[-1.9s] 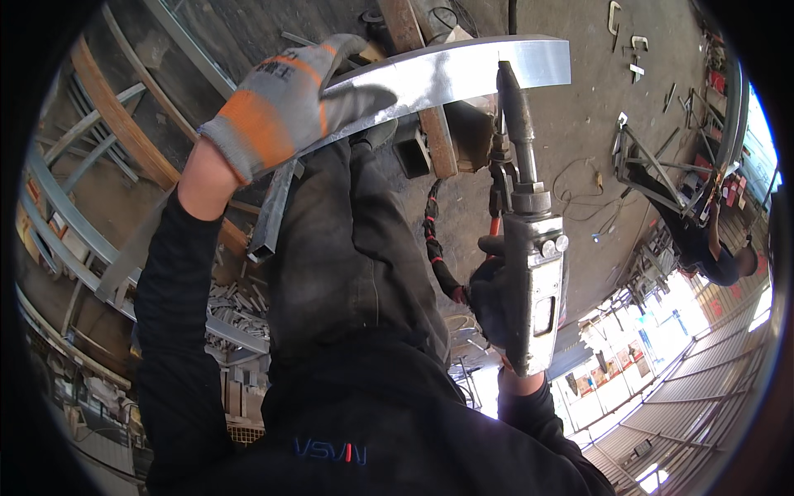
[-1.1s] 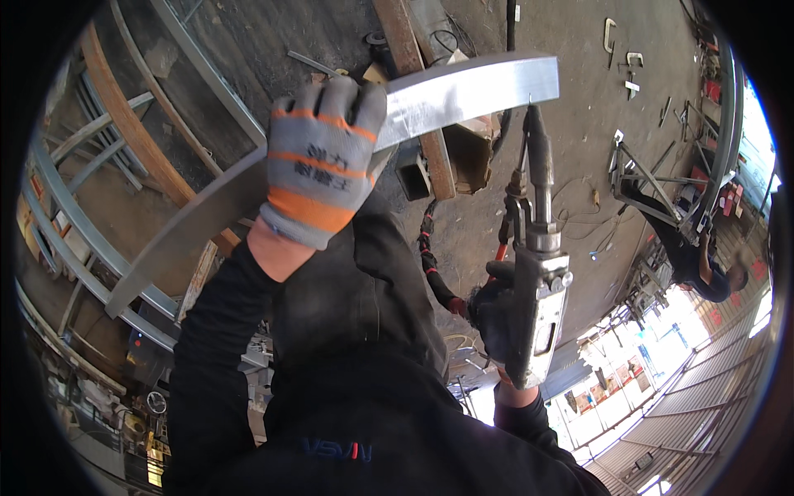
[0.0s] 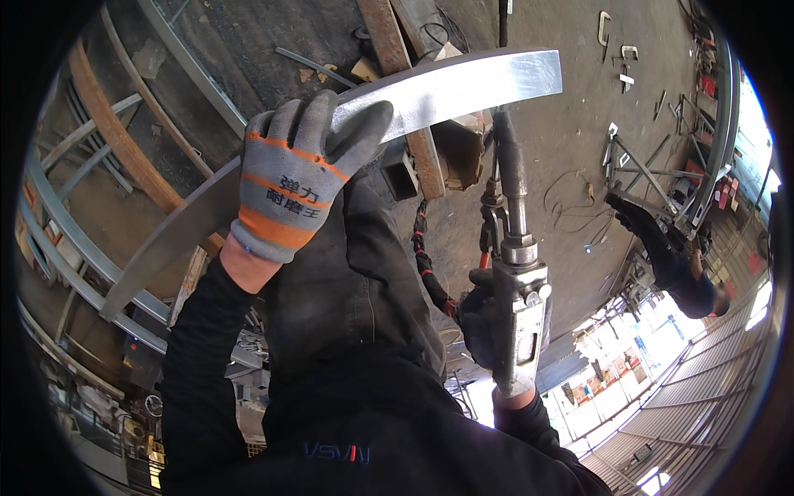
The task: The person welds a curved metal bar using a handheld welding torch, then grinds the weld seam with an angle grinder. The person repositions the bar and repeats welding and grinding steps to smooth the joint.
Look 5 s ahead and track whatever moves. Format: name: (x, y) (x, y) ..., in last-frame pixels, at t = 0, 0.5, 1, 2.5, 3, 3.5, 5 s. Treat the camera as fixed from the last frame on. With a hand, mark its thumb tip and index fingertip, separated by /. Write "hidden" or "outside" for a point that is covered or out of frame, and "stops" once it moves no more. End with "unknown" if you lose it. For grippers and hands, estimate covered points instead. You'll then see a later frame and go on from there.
handheld welding torch: (520, 280) (470, 260) (464, 244) (559, 250) (567, 284) (522, 294) (466, 211)
curved silver metal bar: (333, 122) (326, 131) (326, 131) (317, 76) (257, 36) (334, 66) (297, 114)
left hand: (332, 146)/(383, 103) (363, 190)/(378, 164) (371, 192)/(409, 176) (309, 111)/(344, 39) (240, 3)/(283, 1) (313, 109)/(385, 52) (372, 174)/(407, 137)
right hand: (474, 308)/(478, 276) (454, 304)/(465, 264) (448, 295)/(457, 256) (499, 297)/(502, 262) (503, 309)/(516, 287) (480, 317)/(489, 287) (449, 278)/(470, 219)

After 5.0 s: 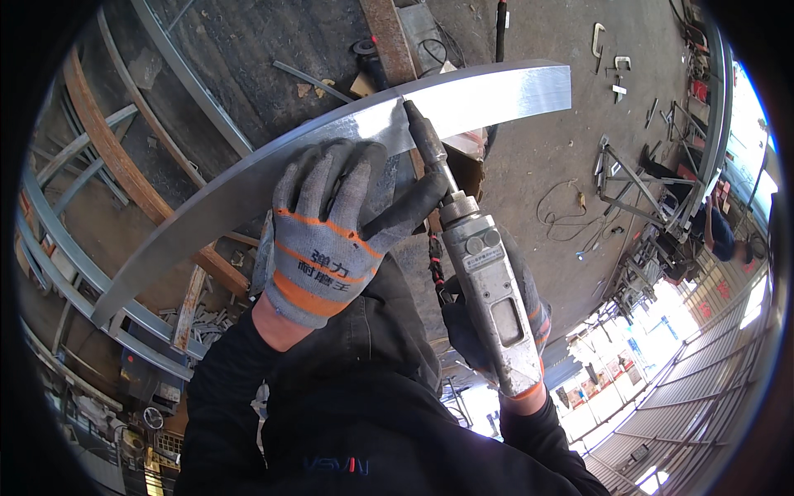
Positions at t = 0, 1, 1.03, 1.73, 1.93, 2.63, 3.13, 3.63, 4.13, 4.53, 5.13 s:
handheld welding torch: (474, 250) (477, 248) (477, 248) (478, 250) (477, 248) (586, 364) (624, 361) (680, 280) (748, 118) hidden hidden
left hand: (385, 214)/(421, 183) (385, 213)/(431, 183) (384, 213)/(429, 182) (386, 216)/(424, 184) (387, 220)/(419, 181) (533, 307)/(577, 267) (493, 254)/(483, 229) (542, 175)/(523, 163) (662, 28)/(648, 13) outside unknown
right hand: (457, 311)/(478, 260) (455, 317)/(482, 256) (455, 317)/(482, 256) (453, 325)/(484, 257) (446, 325)/(478, 254) (562, 381)/(600, 356) (607, 370)/(626, 360) (670, 290)/(679, 279) (744, 134)/(742, 123) unknown

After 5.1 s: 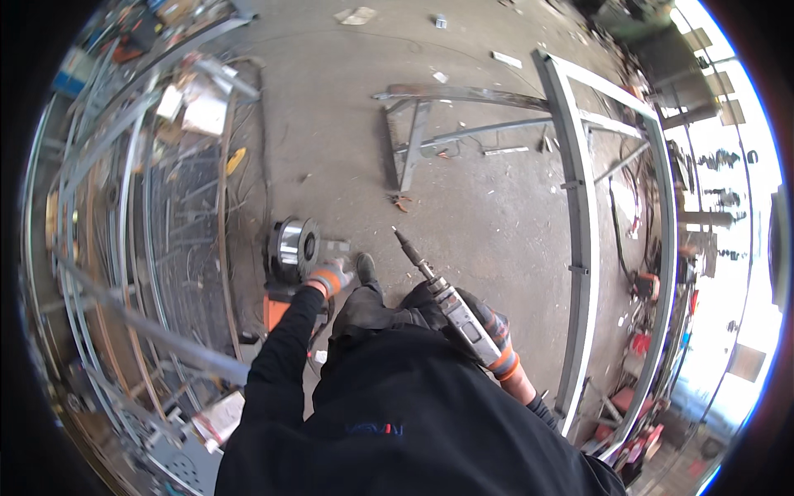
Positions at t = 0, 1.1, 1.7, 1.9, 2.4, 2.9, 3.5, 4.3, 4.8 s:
handheld welding torch: (449, 301) (495, 201) (497, 210) (497, 193) (519, 181) (513, 219) (465, 341) (393, 437) (421, 453)
ground clamp with thin cable: hidden (447, 138) (434, 140) (412, 96) (357, 139) (234, 269) outside (264, 482) (285, 431)
left hand: (352, 276)/(340, 262) (446, 143)/(447, 146) (436, 147)/(437, 147) (408, 99)/(409, 100) (206, 107)/(199, 114) (246, 267)/(230, 260) outside (275, 495)/(274, 476) (55, 344)/(35, 297)
right hand: (456, 333)/(455, 299) (495, 204)/(498, 199) (492, 210)/(493, 209) (495, 195)/(495, 191) (518, 193)/(519, 179) (511, 246)/(509, 224) (475, 352)/(462, 335) (402, 448)/(390, 435) (423, 460)/(424, 451)

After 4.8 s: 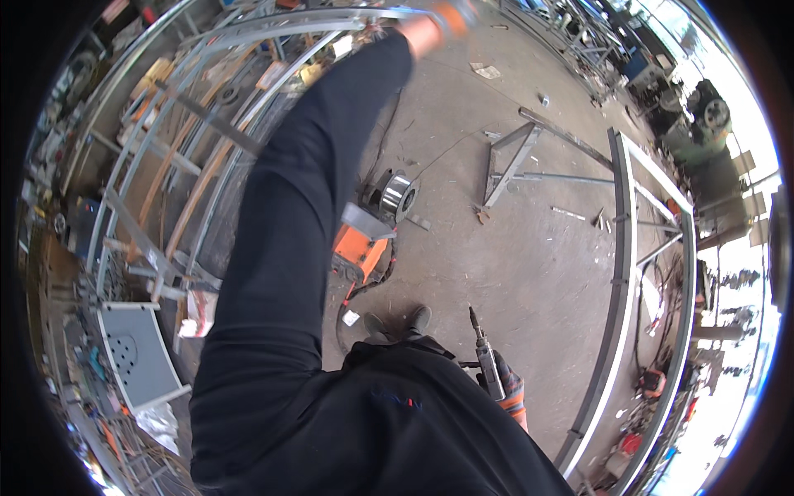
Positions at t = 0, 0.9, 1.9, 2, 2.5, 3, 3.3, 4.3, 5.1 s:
handheld welding torch: (486, 360) (509, 330) (431, 370) (421, 377) (407, 354) (446, 352) (471, 344) (458, 328) (447, 340)
ground clamp with thin cable: (366, 248) (432, 222) (319, 164) (319, 174) (318, 229) (475, 234) (493, 72) (411, 133) (237, 269)
left hand: outside (428, 240)/(420, 223) (326, 188)/(328, 185) (296, 193)/(298, 189) (337, 237)/(340, 244) (472, 269)/(466, 268) (514, 50)/(516, 56) (420, 168)/(411, 164) (254, 279)/(265, 275)
right hand: (482, 375)/(494, 352) (505, 348)/(514, 324) (437, 391)/(438, 368) (428, 393)/(427, 371) (418, 373)/(412, 347) (450, 372)/(456, 351) (474, 363)/(481, 343) (463, 344)/(466, 324) (452, 364)/(451, 341)

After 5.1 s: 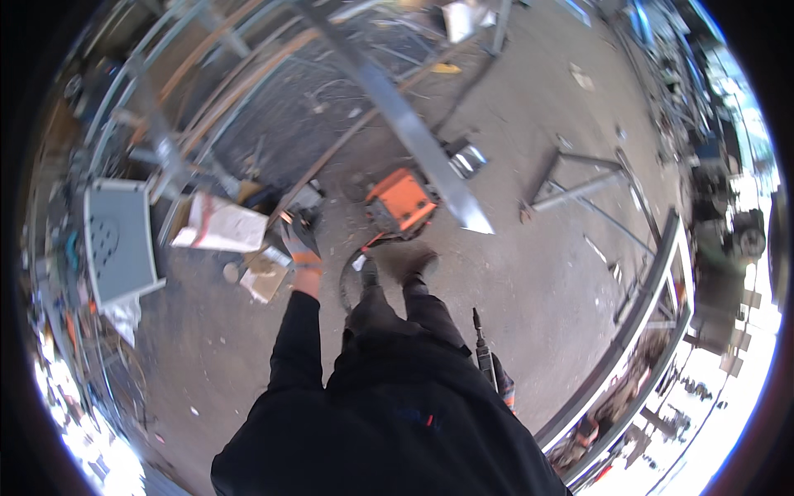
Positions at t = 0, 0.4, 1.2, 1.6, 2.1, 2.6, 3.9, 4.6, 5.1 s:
handheld welding torch: (484, 357) (458, 326) (431, 351) (347, 383) (171, 398) (75, 328) (80, 182) (115, 225) (127, 217)
ground clamp with thin cable: (288, 218) (203, 254) (188, 205) (178, 209) stops
left hand: (289, 215)/(303, 211) (231, 230)/(232, 226) (222, 203)/(219, 197) (276, 350)/(268, 345) (184, 338)/(186, 331) (117, 349)/(118, 335) (74, 210)/(79, 216) (155, 154)/(170, 142) (147, 170)/(153, 161)
right hand: (480, 381)/(488, 360) (460, 361)/(465, 338) (429, 379)/(439, 358) (343, 398)/(352, 381) (182, 415)/(175, 395) (77, 345)/(76, 322) (77, 184)/(81, 179) (105, 223)/(117, 222) (116, 221)/(124, 213)

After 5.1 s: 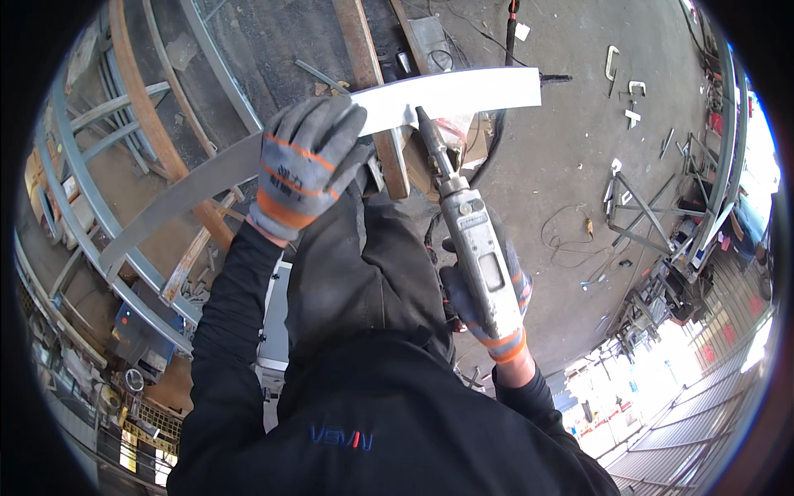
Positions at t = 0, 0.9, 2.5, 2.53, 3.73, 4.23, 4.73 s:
handheld welding torch: (469, 228) (455, 215) (459, 213) (459, 213) (464, 222) (464, 228) (464, 234)
left hand: (354, 149)/(362, 109) (382, 161)/(413, 142) (376, 156)/(396, 143) (375, 156)/(392, 143) (277, 138)/(269, 118) stops
right hand: (451, 269)/(461, 231) (435, 256)/(452, 221) (436, 274)/(442, 248) (436, 274)/(442, 248) (446, 296)/(451, 272) (446, 301)/(451, 278) (444, 305)/(450, 282)

